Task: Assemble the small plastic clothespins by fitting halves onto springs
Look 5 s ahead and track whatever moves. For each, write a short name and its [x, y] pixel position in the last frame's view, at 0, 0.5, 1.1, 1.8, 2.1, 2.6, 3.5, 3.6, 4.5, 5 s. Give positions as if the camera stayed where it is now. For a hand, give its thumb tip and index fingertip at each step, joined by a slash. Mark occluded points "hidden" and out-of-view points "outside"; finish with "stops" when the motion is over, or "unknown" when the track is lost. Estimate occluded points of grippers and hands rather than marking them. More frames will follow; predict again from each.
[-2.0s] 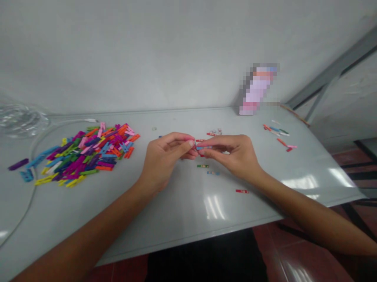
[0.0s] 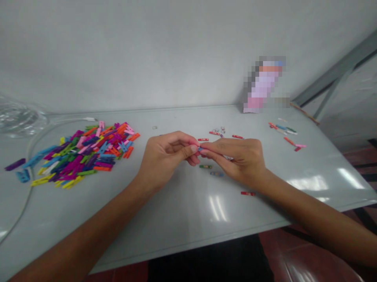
light blue clothespin half: [201, 149] [200, 152] [200, 153] [209, 132] [205, 142] [203, 144] [202, 147] [202, 146] [244, 173] [244, 173]
left hand: [202, 147]/[197, 147] [202, 149]/[197, 150] [203, 151]/[197, 152] [199, 140]/[193, 139] [204, 144]/[197, 144] [197, 142]/[197, 141] [199, 144]/[198, 143] [199, 144]/[198, 143] [192, 142]/[195, 142] [193, 147]/[200, 146]
right hand: [204, 155]/[194, 151] [201, 156]/[194, 153] [201, 157]/[194, 155] [208, 137]/[206, 131] [206, 145]/[202, 140] [204, 149]/[199, 142] [202, 152]/[198, 146] [202, 151]/[199, 143] [235, 124]/[229, 119] [235, 140]/[232, 140]

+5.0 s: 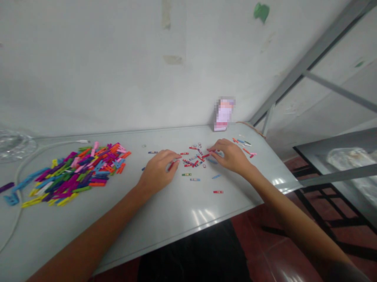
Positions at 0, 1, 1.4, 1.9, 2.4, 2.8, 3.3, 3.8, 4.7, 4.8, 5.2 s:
light blue clothespin piece with spring: hidden hidden hidden hidden [185, 163] [186, 166] [188, 166] [176, 153] stops
light blue clothespin half: hidden hidden hidden hidden [191, 165] [190, 168] [192, 164] [184, 147] [179, 152] stops
left hand: [178, 161]/[182, 159] [191, 168]/[190, 163] [191, 171]/[190, 166] [188, 165]/[186, 164] [185, 162]/[184, 159] [185, 165]/[187, 161] [187, 166]/[188, 162] [177, 154]/[175, 153] [172, 151]/[169, 151] [172, 151]/[169, 150] [174, 154]/[172, 152]
right hand: [210, 153]/[208, 153] [189, 168]/[188, 170] [196, 169]/[197, 163] [213, 163]/[212, 163] [196, 167]/[191, 164] [188, 171]/[191, 168] [190, 169]/[189, 163] [185, 149]/[180, 142] [178, 154]/[176, 152] stops

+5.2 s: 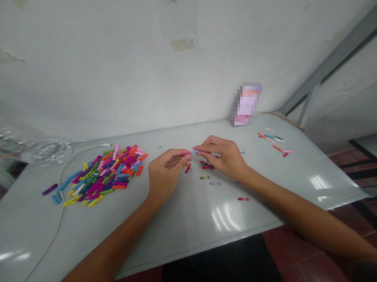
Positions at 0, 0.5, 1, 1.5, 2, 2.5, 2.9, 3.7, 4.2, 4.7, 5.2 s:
right hand: [197, 154]/[191, 152] [197, 155]/[196, 152] [198, 156]/[195, 156] [198, 155]/[199, 152] [196, 158]/[195, 157] [194, 160]/[194, 158] [195, 159]/[195, 158] [195, 160]/[196, 159] [195, 161]/[195, 160] [194, 162]/[197, 159] [195, 160]/[197, 158]

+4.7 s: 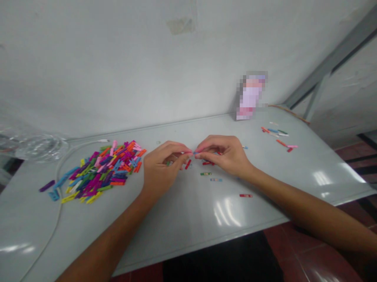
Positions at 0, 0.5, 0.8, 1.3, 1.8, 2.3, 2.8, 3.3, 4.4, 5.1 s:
light blue clothespin piece with spring: [193, 153] [193, 152] [191, 154] [190, 155] [190, 152] [193, 152] [194, 153] [193, 153] [187, 146] [188, 145]
left hand: [190, 154]/[191, 154] [189, 153]/[189, 151] [188, 151]/[186, 148] [192, 153]/[187, 150] [189, 150]/[186, 147] [190, 152]/[190, 151] [192, 152]/[192, 153] [194, 152]/[194, 152] [189, 146]/[186, 144] [191, 147]/[188, 144]
right hand: [194, 157]/[196, 154] [194, 156]/[197, 153] [196, 159]/[196, 155] [197, 160]/[197, 153] [196, 156]/[196, 151] [196, 156]/[194, 156] [196, 157]/[195, 156] [195, 159]/[198, 154] [199, 152]/[200, 152] [213, 154]/[210, 155]

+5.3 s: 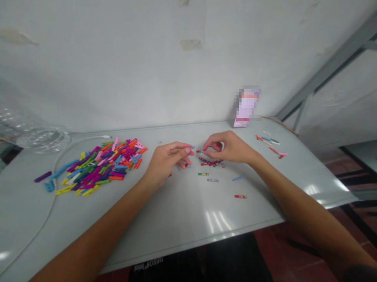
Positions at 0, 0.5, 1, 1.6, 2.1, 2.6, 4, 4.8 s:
light blue clothespin piece with spring: [192, 147] [193, 148] [194, 150] [194, 151] [195, 152] stops
left hand: [193, 149]/[192, 148] [193, 150]/[192, 149] [195, 151]/[193, 151] [197, 152]/[193, 154] [198, 153]/[193, 156] [199, 152]/[194, 155] [201, 156]/[194, 162] [199, 155]/[195, 162]
right hand: [206, 153]/[205, 152] [201, 151]/[201, 149] [197, 154]/[199, 150] [198, 153]/[195, 155] [197, 155]/[196, 155] [196, 156]/[197, 154] [192, 162]/[191, 147] [194, 165]/[190, 152]

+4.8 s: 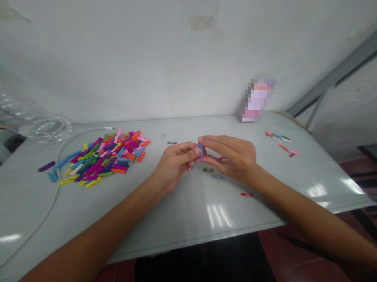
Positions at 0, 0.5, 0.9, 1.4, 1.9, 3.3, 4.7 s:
left hand: [206, 150]/[200, 157] [206, 149]/[202, 155] [206, 152]/[200, 159] [206, 151]/[201, 152] [202, 154]/[200, 152] [198, 147]/[198, 144] [134, 157]/[130, 152]
right hand: [199, 161]/[195, 147] [198, 158]/[194, 144] [199, 160]/[195, 148] [202, 157]/[196, 144] [203, 152]/[202, 150] [208, 148]/[205, 145] [220, 128]/[216, 131]

